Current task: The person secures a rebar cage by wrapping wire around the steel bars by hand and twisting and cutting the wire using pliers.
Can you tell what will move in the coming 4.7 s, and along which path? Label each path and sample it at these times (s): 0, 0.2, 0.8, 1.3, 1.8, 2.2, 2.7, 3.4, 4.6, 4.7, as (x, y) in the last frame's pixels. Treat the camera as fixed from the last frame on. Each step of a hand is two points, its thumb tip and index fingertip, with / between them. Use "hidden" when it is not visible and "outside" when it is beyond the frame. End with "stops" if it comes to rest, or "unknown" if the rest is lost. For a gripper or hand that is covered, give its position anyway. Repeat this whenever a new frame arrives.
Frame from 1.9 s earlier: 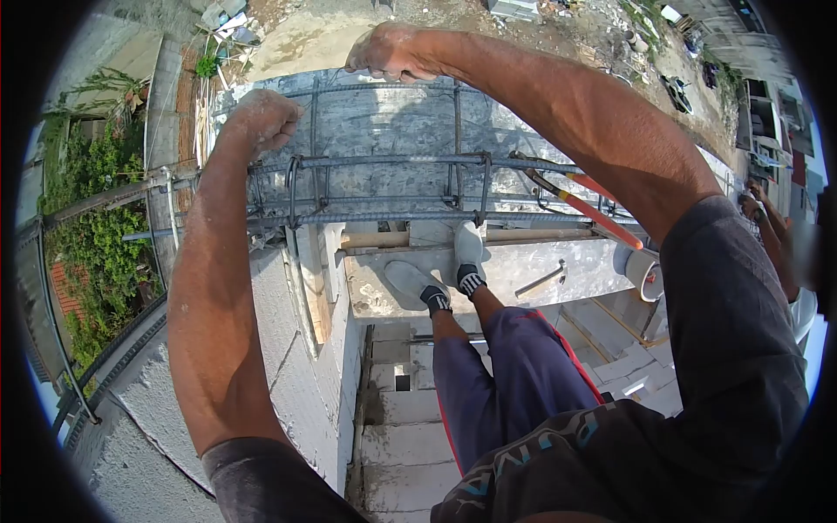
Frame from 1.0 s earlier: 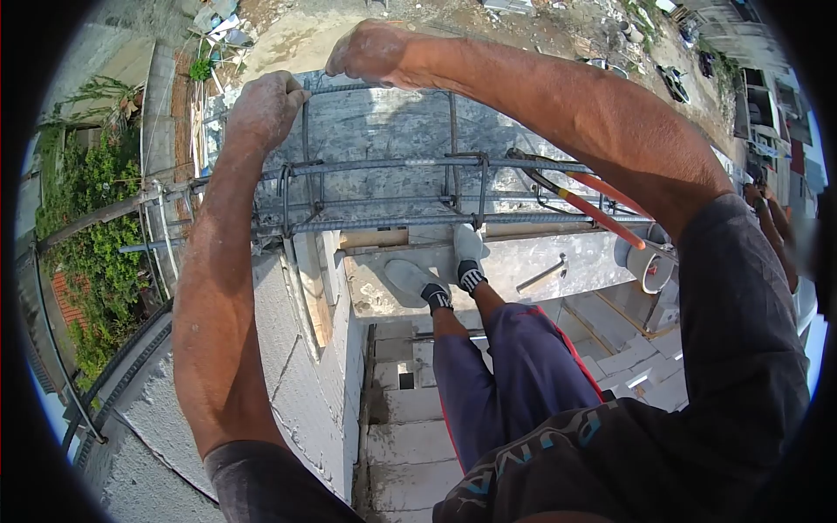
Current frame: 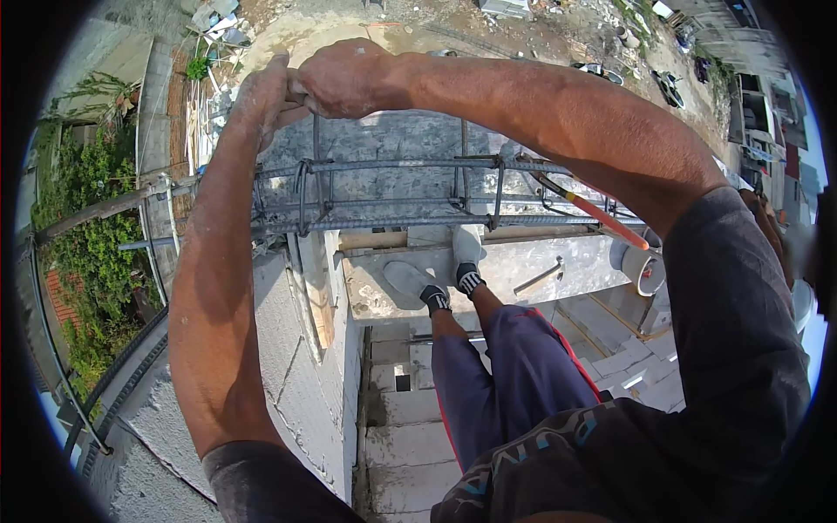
pliers with red and yellow handles: (578, 199) (578, 199) (578, 199) (576, 197) (598, 203) (689, 194) (346, 19) (328, 57) (389, 74) (390, 66)
short piece of thin tie wire: (293, 89) (284, 79) (316, 97) (320, 72) (320, 72) (320, 72) (320, 72) (315, 82) stops
left hand: (284, 53)/(309, 76) (269, 49)/(294, 74) (271, 63)/(285, 87) (296, 82)/(307, 95) (297, 88)/(313, 92) (300, 88)/(310, 91) (299, 85)/(311, 87) stops
right hand: (313, 101)/(318, 93) (291, 84)/(296, 79) (334, 104)/(347, 103) (597, 242)/(611, 199) (641, 240)/(633, 208) (708, 313)/(721, 251) (357, 63)/(352, 37) (334, 42)/(330, 27) (399, 87)/(399, 72) (407, 76)/(399, 55)

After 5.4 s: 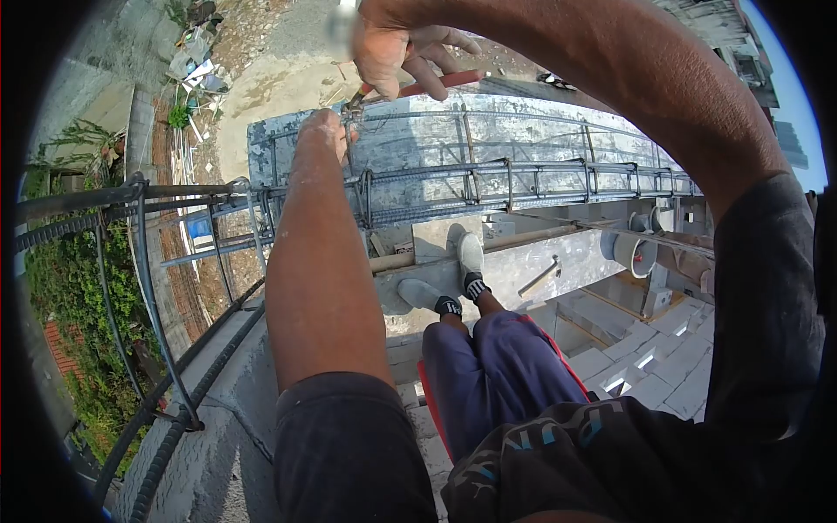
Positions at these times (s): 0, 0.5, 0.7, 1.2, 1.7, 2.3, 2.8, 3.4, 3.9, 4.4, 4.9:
pliers with red and yellow handles: (390, 89) (366, 87) (354, 73) (354, 77) (357, 102) (365, 102) (400, 115) (384, 111) (385, 106) (387, 102) (378, 98)
right hand: (405, 99)/(394, 96) (418, 103)/(390, 79) (416, 106)/(382, 85) (413, 105)/(379, 87) (406, 107)/(390, 97) (399, 91)/(411, 91) (437, 129)/(434, 120) (402, 139)/(417, 116) (389, 101)/(406, 110) (414, 117)/(426, 92) (430, 100)/(421, 93)

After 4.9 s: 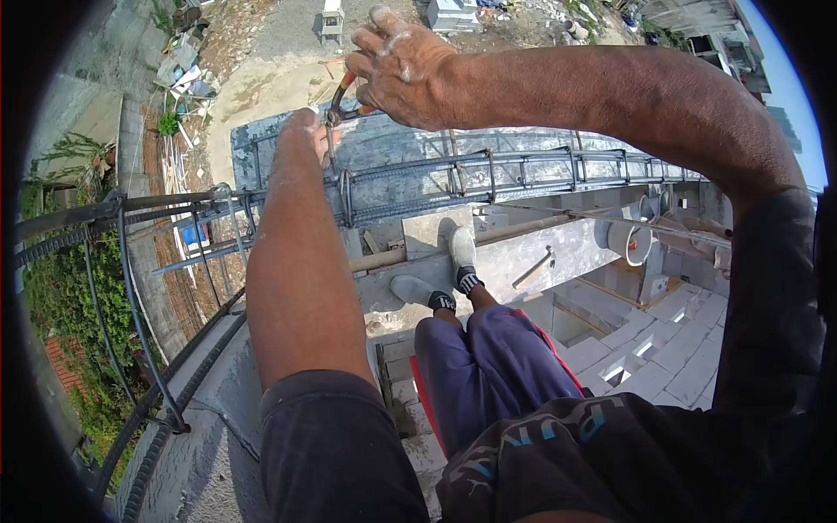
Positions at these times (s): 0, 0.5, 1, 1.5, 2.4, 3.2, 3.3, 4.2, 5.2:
pliers with red and yellow handles: (352, 95) (343, 103) (339, 108) (351, 96) (355, 97) (362, 101) (368, 97) (421, 76) (681, 226)
short piece of thin tie wire: (328, 123) (327, 126) (324, 122) (324, 124) (326, 125) (324, 130) (324, 130) (386, 120) hidden
left hand: (311, 113)/(322, 116) (314, 113)/(325, 117) (314, 108)/(326, 119) (311, 105)/(317, 113) (398, 158)/(385, 162) (399, 157)/(379, 159) (399, 156)/(379, 158) (399, 156)/(379, 153) (662, 193)/(653, 195)
right hand: (404, 94)/(395, 88) (369, 97)/(352, 80) (385, 107)/(378, 86) (380, 92)/(375, 65) (392, 82)/(375, 73) (365, 111)/(380, 104) (366, 112)/(381, 107) (441, 80)/(427, 100) (690, 255)/(683, 242)

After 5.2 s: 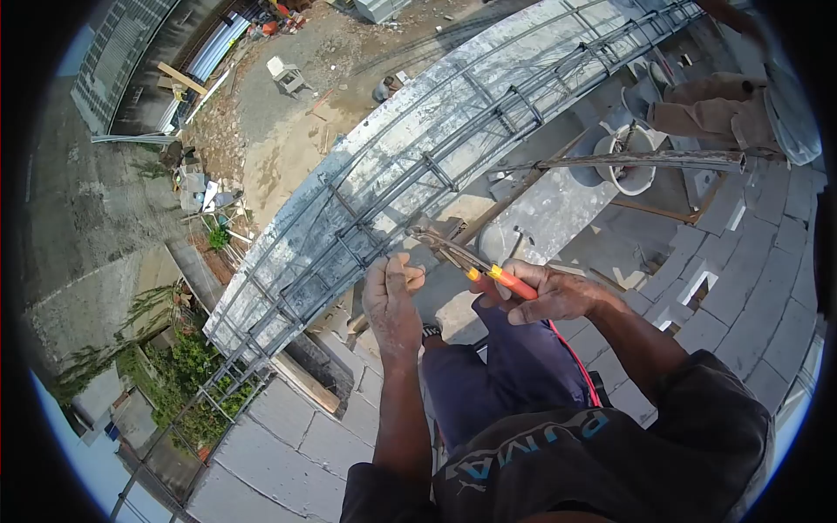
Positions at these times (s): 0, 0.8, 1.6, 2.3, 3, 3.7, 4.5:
pliers with red and yellow handles: (484, 272) (385, 214) (305, 138) (313, 155) (312, 157) stops
short piece of thin tie wire: (408, 261) (338, 239) (318, 211) (324, 204) (321, 193) (322, 183) (321, 184)
left hand: (394, 261)/(402, 258) (332, 245)/(346, 231) (319, 219)/(316, 217) (331, 225)/(321, 221) (329, 213)/(319, 212) (320, 191)/(318, 190) (317, 185)/(320, 183)
right hand: (511, 320)/(496, 298) (367, 239)/(373, 243) (319, 147)/(320, 142) (330, 160)/(328, 158) (319, 163)/(329, 158) (327, 180)/(339, 176) (330, 187)/(330, 179)

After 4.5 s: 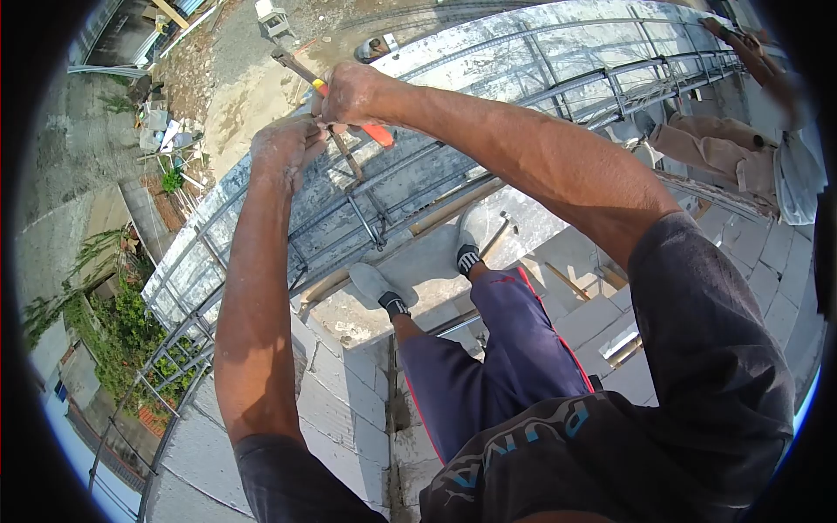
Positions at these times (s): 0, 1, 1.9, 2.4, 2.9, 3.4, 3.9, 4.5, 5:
pliers with red and yellow handles: (320, 88) (347, 71) (342, 37) (361, 97) (330, 97) (345, 121) (392, 94) (340, 114) (399, 76)
short piece of thin tie wire: (319, 120) (331, 113) (321, 121) (310, 126) (309, 132) (304, 132) (327, 119) (305, 131) (337, 119)
left hand: (315, 121)/(319, 119) (324, 125)/(320, 115) (316, 146)/(306, 107) (322, 135)/(318, 118) stops
right hand: (334, 125)/(334, 116) (341, 94)/(341, 110) (344, 68)/(347, 61) (394, 117)/(379, 100) (373, 122)/(368, 101) (367, 123)/(386, 109) (407, 109)/(416, 90) (339, 117)/(408, 110) (398, 90)/(430, 64)

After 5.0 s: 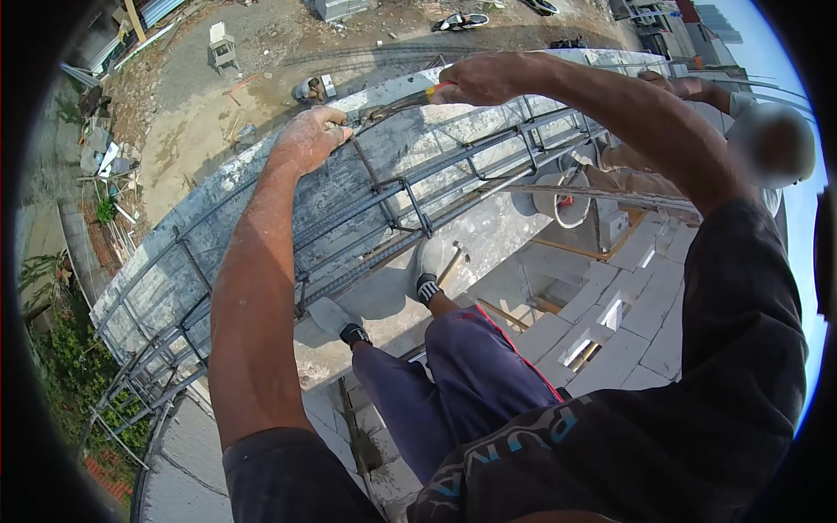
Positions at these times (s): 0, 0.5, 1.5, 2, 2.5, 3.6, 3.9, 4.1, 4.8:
pliers with red and yellow handles: (428, 94) (415, 108) (417, 109) (424, 112) (420, 112) (415, 106) (407, 111) (414, 106) (419, 107)
right hand: (434, 104)/(449, 89) (432, 118)/(452, 88) (430, 118)/(465, 105) (466, 149)/(467, 125) (430, 87)/(468, 130) (465, 118)/(438, 76) (437, 108)/(451, 106) (437, 90)/(464, 106) (446, 115)/(451, 89)

